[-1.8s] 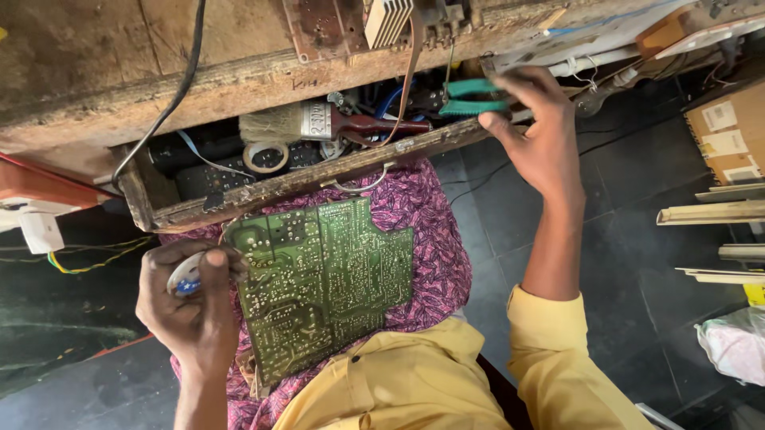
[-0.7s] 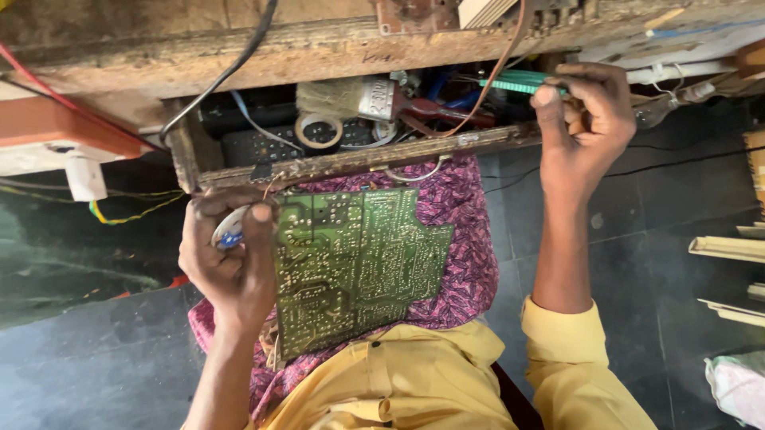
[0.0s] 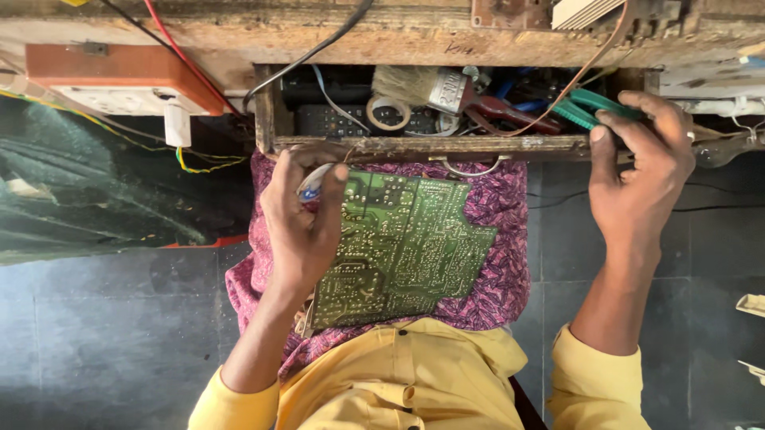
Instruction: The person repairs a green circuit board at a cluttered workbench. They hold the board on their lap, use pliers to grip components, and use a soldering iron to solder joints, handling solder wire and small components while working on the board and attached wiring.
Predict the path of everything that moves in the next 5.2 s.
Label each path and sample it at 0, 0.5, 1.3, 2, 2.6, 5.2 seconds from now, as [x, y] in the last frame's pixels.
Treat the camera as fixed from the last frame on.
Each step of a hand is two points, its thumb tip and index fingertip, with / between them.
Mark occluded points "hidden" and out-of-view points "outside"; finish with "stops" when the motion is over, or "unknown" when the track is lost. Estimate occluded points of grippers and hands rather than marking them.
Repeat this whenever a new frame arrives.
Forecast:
green-handled pliers: [580, 106] [602, 97] stops
large green circuit board: [394, 247] [394, 247] [413, 241] [419, 226] [426, 218] [423, 276]
small white and blue solder spool: [314, 184] [339, 163] [331, 187] [329, 173] [335, 174] [367, 252]
wooden drawer with metal handle: [454, 119] [468, 104] [470, 103] [491, 143] stops
left hand: [341, 164]/[334, 158] [361, 149]/[354, 143] [362, 161]/[350, 161] [355, 151]/[347, 150] [364, 150]/[351, 153] [403, 245]/[399, 237]
right hand: [603, 133]/[602, 115] [547, 127]/[554, 113] [547, 129]/[551, 117] [571, 94]/[571, 62] [529, 103]/[526, 48] [633, 290]/[674, 280]

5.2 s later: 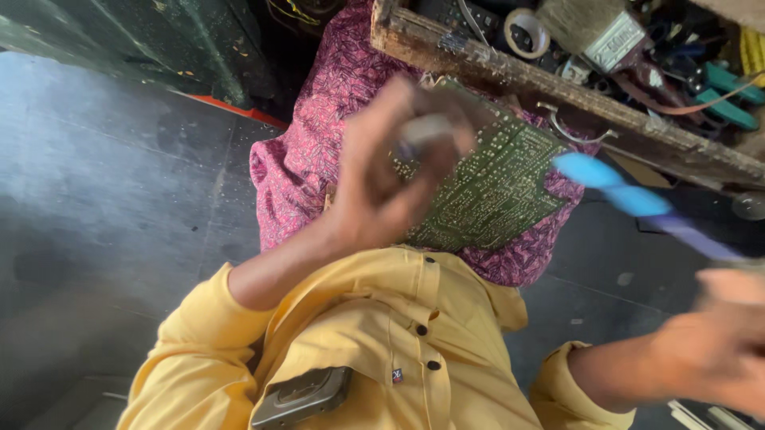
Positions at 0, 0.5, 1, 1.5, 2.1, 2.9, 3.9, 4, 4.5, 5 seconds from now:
large green circuit board: [484, 173] [484, 173] [446, 189] [453, 182] stops
small white and blue solder spool: [421, 134] [415, 248] [341, 176] [339, 166] [335, 166] [335, 165] [334, 166] [334, 165] stops
blue toothbrush: [651, 209] [445, 236] [462, 199] [474, 186] [492, 165] [496, 181] [580, 130] [506, 173] [578, 130] [599, 131]
left hand: [464, 142]/[463, 131] [444, 263]/[443, 254] [368, 166]/[370, 158] [364, 156]/[361, 158] [357, 154]/[358, 155] [359, 152]/[359, 152] [356, 152]/[357, 152] stops
right hand: [659, 286]/[707, 291] [471, 242]/[459, 225] [511, 192]/[502, 198] [510, 174]/[505, 186] [497, 180]/[493, 189] [501, 193]/[494, 198] [551, 147]/[551, 165] [518, 169]/[519, 175] [555, 149]/[561, 162] [622, 140]/[591, 152]

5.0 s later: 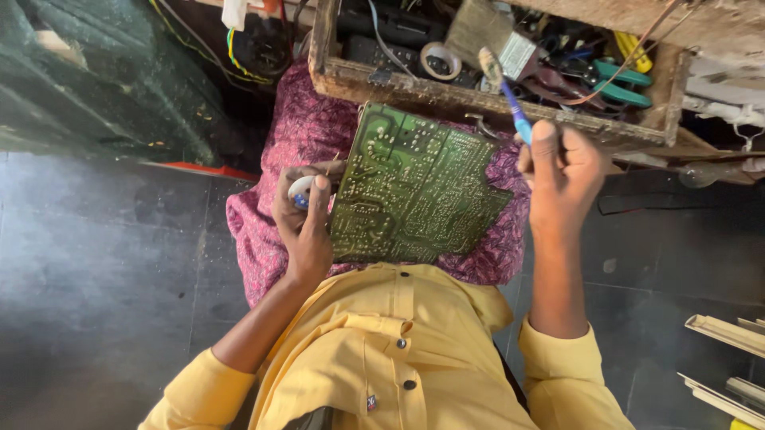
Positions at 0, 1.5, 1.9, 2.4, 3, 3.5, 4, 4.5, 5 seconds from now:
large green circuit board: [412, 188] [418, 189] [418, 189] [418, 189] [417, 183] [419, 175] [449, 282] [441, 290] [448, 275]
small white and blue solder spool: [302, 192] [298, 164] [311, 179] [310, 162] [313, 193] [320, 180] [344, 279] [319, 317] [362, 339]
blue toothbrush: [521, 122] [478, 44] stops
left hand: [321, 178]/[322, 178] [329, 148]/[315, 155] [344, 160]/[331, 162] [346, 144]/[334, 142] [340, 182]/[335, 179] [347, 167]/[344, 164] [371, 276]/[371, 268] [342, 327]/[347, 316] [372, 331]/[389, 327]
right hand: [546, 128]/[527, 143] [533, 127]/[543, 116] [606, 145]/[621, 136] [719, 150]/[710, 148] [507, 198]/[501, 180] [505, 198]/[505, 188] [540, 271]/[537, 266] [448, 201]/[442, 183] [430, 206]/[419, 165]

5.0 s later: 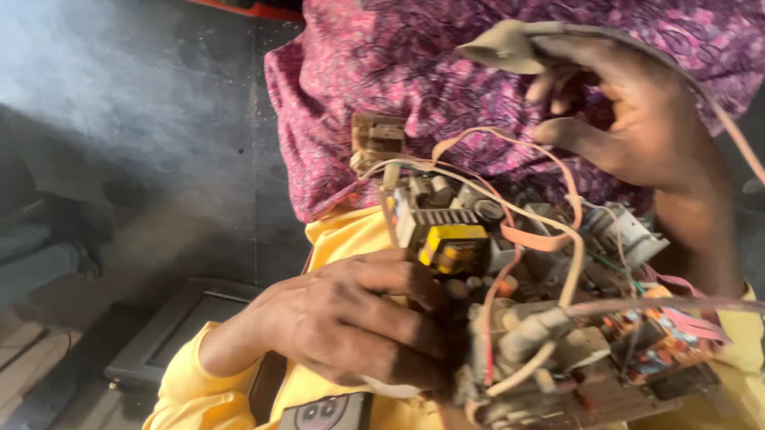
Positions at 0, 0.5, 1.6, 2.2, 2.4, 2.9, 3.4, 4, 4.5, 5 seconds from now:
large green circuit board: [544, 305] [537, 286] [537, 286] [573, 229] [535, 156] [501, 137] [495, 116] [567, 156] stops
small white and blue solder spool: [392, 386] [393, 364] [394, 330] [370, 253] [336, 135] [334, 83] [330, 49] [399, 134] [406, 118] [387, 97]
small circuit board with white socket: [378, 140] [378, 140] [458, 44] [567, 64] [755, 116] outside outside outside stops
left hand: [407, 374]/[433, 375] [398, 372]/[430, 365] [391, 345]/[418, 344] [403, 269]/[406, 259] [392, 146]/[378, 133] [378, 83]/[365, 71] [385, 43]/[367, 41] [484, 130]/[447, 105] [465, 117]/[459, 95] [441, 93]/[427, 79]
right hand: [538, 137]/[539, 58] [464, 147]/[404, 108] [473, 58]/outside [588, 123]/[559, 27] outside outside outside outside unknown

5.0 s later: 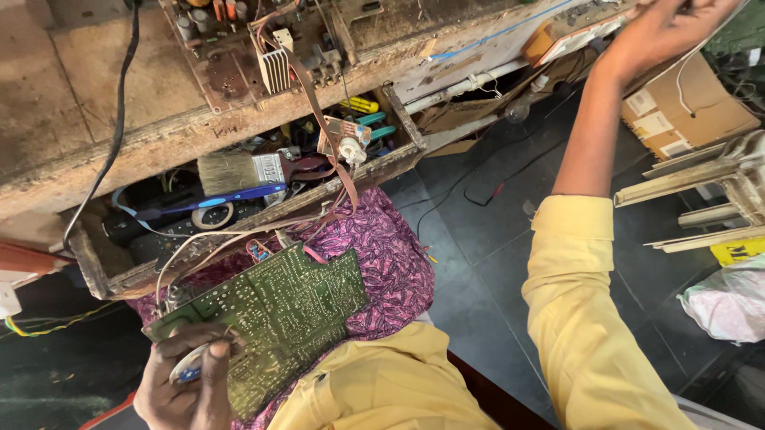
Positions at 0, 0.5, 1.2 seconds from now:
small white and blue solder spool: [191, 365] [173, 370] [166, 373]
left hand: [218, 340]/[211, 341] [199, 346]/[193, 350] [194, 348]/[191, 351]
right hand: outside [671, 41]/[642, 51] [673, 35]/[646, 38]

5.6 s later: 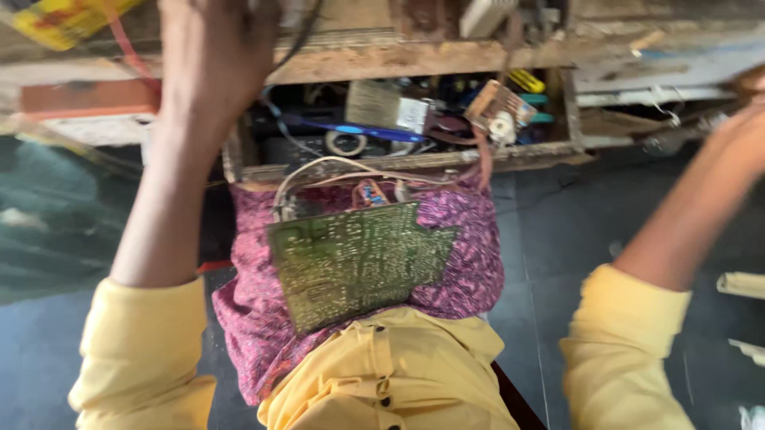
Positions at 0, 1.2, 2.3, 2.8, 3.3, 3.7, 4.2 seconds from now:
small circuit board with white socket: [500, 113] [519, 159] hidden [505, 239] [493, 238] [489, 242] [500, 238]
soldering iron: hidden [670, 106] [671, 184] [575, 203] [537, 199] [542, 203] [614, 303]
left hand: [275, 6]/[255, 6] [523, 143]/[509, 150] [511, 242]/[513, 228] [506, 248]/[487, 224] [462, 243]/[478, 235] [451, 235]/[469, 233] [470, 224]/[490, 212]
right hand: outside [701, 126]/[674, 120] [712, 202]/[682, 202] [499, 295]/[582, 233] [449, 278]/[527, 221] [456, 286]/[533, 228] [698, 362]/[674, 308]

